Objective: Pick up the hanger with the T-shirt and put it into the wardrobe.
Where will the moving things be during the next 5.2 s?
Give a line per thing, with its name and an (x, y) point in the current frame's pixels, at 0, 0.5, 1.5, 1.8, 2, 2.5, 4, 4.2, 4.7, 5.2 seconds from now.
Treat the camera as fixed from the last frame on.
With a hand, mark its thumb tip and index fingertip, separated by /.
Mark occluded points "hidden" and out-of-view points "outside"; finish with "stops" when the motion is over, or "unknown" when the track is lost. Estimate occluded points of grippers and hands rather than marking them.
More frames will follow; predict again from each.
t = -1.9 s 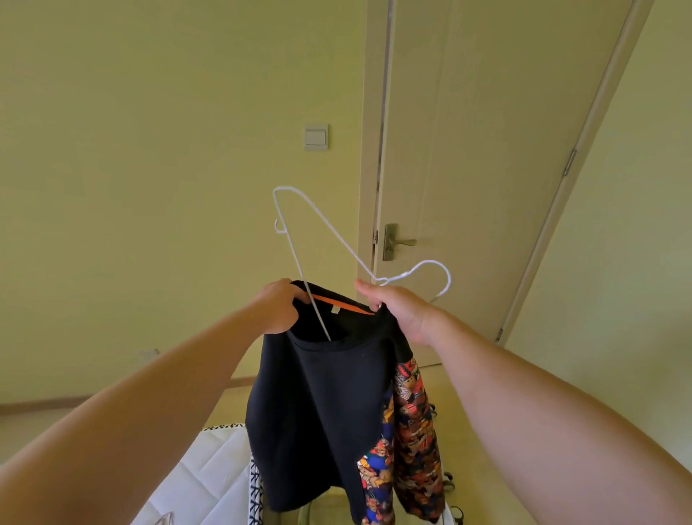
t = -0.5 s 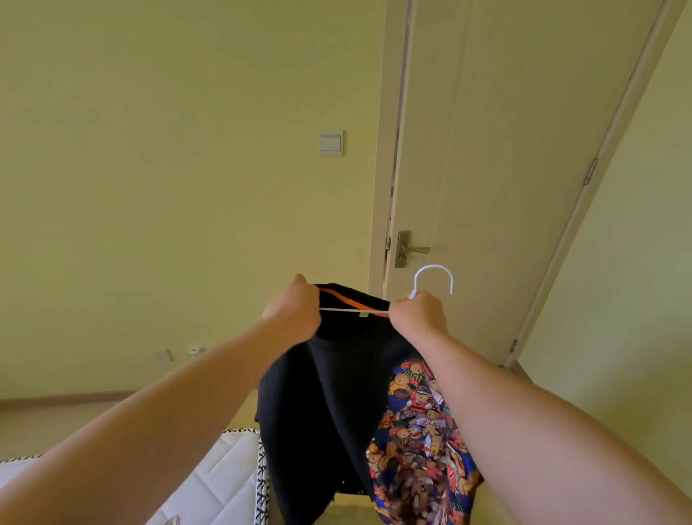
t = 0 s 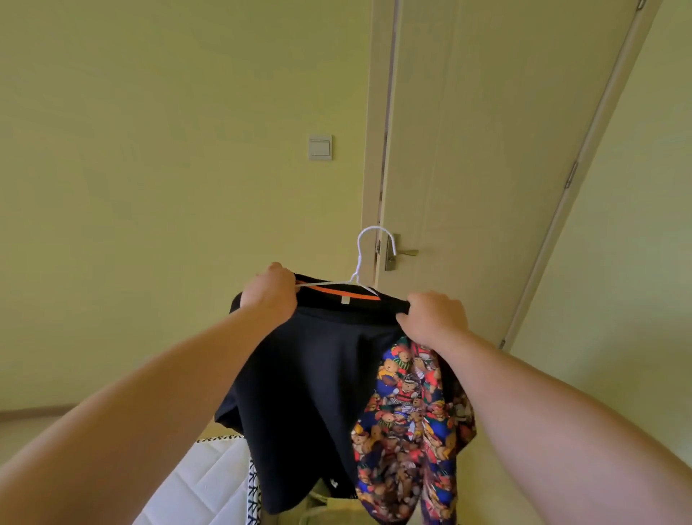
black sweatshirt with colorful patterned sleeve: (344, 390) (331, 386) (332, 392) (317, 379) (304, 430) hidden hidden hidden hidden hidden
white wire hanger: (348, 286) (370, 294) (373, 285) (368, 273) (363, 269) outside hidden hidden hidden hidden
left hand: (291, 281)/(282, 290) (302, 297)/(314, 298) (315, 285)/(334, 284) (312, 263)/(332, 259) (303, 254)/(328, 247) (495, 415)/(587, 474) unknown
right hand: (394, 308)/(411, 310) (385, 303)/(383, 306) (397, 300)/(387, 293) (380, 286)/(383, 295) (374, 292)/(374, 299) unknown

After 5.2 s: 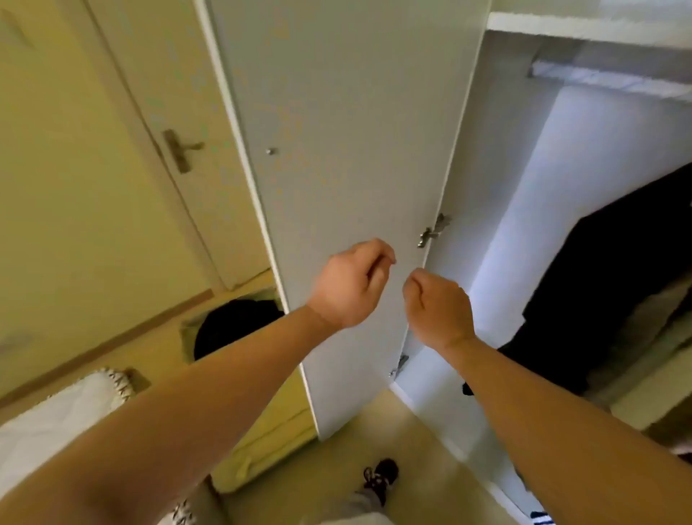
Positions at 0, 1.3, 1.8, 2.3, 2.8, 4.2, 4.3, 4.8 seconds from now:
pale pink wire hanger: hidden outside outside outside (92, 381) (96, 378) (97, 378) (98, 371)
navy velvet top with white piping: (238, 323) (238, 323) (238, 323) (238, 323) (238, 323) (240, 336) (240, 336) (235, 341)
left hand: (379, 262)/(387, 262) outside outside outside (100, 403)/(97, 412) (116, 402)/(99, 412) stops
right hand: (414, 279)/(414, 300) (85, 488)/(75, 492) (83, 501)/(75, 504) (96, 476)/(90, 473) (161, 395)/(164, 388) (217, 384)/(218, 380) (219, 381)/(219, 377) (208, 384)/(204, 381)

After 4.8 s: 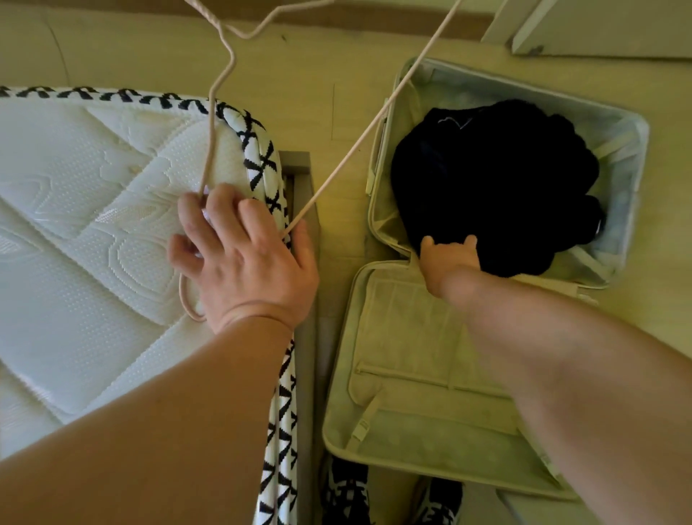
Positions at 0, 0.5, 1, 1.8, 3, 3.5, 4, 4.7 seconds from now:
pale pink wire hanger: (292, 92) (275, 90) hidden hidden hidden hidden hidden hidden
navy velvet top with white piping: (495, 184) (659, 284) hidden hidden hidden hidden hidden hidden
left hand: (294, 226)/(250, 227) (289, 201)/(261, 217) unknown
right hand: (445, 276)/(433, 250) (503, 381)/(535, 430) unknown

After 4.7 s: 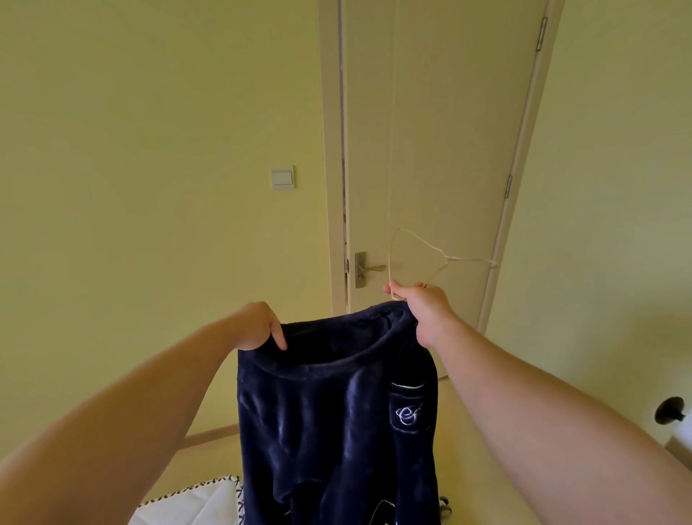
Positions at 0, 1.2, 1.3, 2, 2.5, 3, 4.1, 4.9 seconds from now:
pale pink wire hanger: (422, 273) (378, 219) (375, 225) (379, 248) (360, 295) (380, 299) (343, 268) (359, 276)
navy velvet top with white piping: (337, 422) (349, 408) (351, 408) (347, 421) (338, 409) (352, 402) (350, 385) (347, 401)
left hand: (254, 327)/(285, 346) (327, 268)/(335, 276) (328, 272)/(333, 282) (280, 311)/(315, 287) (282, 290)/(323, 275) (250, 286)/(299, 289) (302, 261)/(308, 272) (291, 305)/(314, 269)
right hand: (383, 281)/(388, 289) (373, 264)/(370, 279) (388, 250)/(369, 278) (397, 257)/(391, 304) (375, 267)/(377, 311) (409, 286)/(416, 305) (419, 294)/(416, 276) (377, 259)/(380, 290)

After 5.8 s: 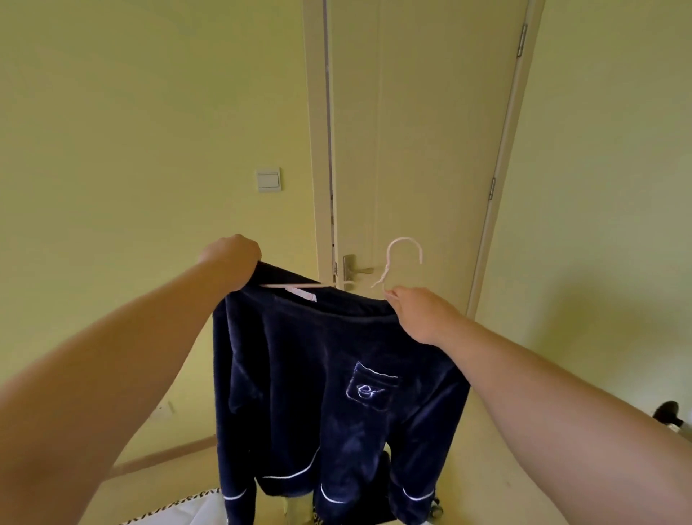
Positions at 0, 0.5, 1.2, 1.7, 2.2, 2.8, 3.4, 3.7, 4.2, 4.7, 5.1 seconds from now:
pale pink wire hanger: (368, 288) (364, 283) (361, 291) (348, 273) (346, 268) (343, 278) (347, 295) (337, 264) (337, 295) (324, 280) (442, 333)
navy velvet top with white piping: (335, 390) (356, 410) (353, 420) (338, 393) (342, 392) (353, 411) (344, 402) (340, 394) (333, 431) (316, 420) outside
left hand: (232, 265)/(246, 273) (266, 291)/(275, 300) (316, 302)/(321, 305) (307, 264)/(304, 270) (297, 275)/(298, 272) (291, 307)/(274, 317) (279, 306)/(304, 312) (264, 276)/(284, 276) (269, 306)/(291, 305) (264, 282)/(289, 273) (272, 272)/(316, 252)
right hand: (391, 294)/(395, 313) (395, 277)/(404, 280) (393, 276)/(403, 280) (414, 290)/(421, 306) (391, 270)/(407, 294) (410, 286)/(409, 287) (410, 310)/(398, 313) (398, 288)/(386, 288) (400, 313)/(393, 319) (392, 317)/(376, 321) (499, 383)/(469, 389)

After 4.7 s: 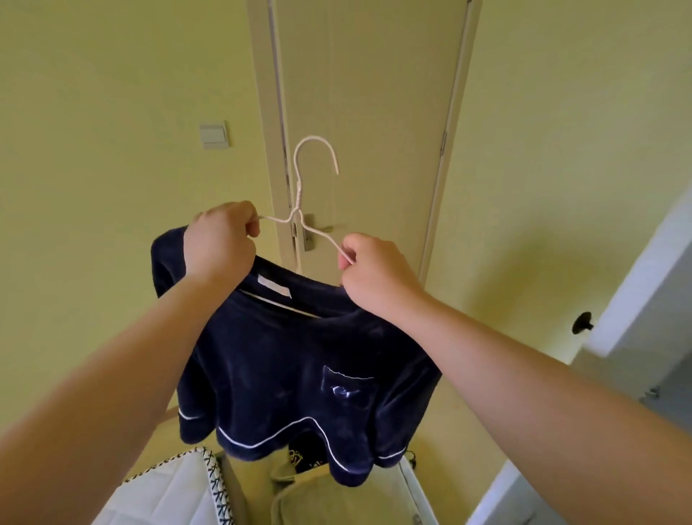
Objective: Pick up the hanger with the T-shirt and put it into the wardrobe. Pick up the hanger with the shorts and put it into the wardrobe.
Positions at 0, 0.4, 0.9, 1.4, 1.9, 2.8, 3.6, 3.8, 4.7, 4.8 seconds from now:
pale pink wire hanger: (294, 232) (421, 259) hidden outside outside outside outside hidden hidden hidden
navy velvet top with white piping: (297, 363) outside hidden outside outside outside outside outside hidden hidden
left hand: (226, 241)/(252, 231) (241, 224)/(286, 202) outside outside outside outside outside outside outside outside
right hand: (360, 266)/(345, 271) (462, 307)/(436, 316) outside outside outside outside outside outside (254, 518)/(247, 523) (238, 524)/outside

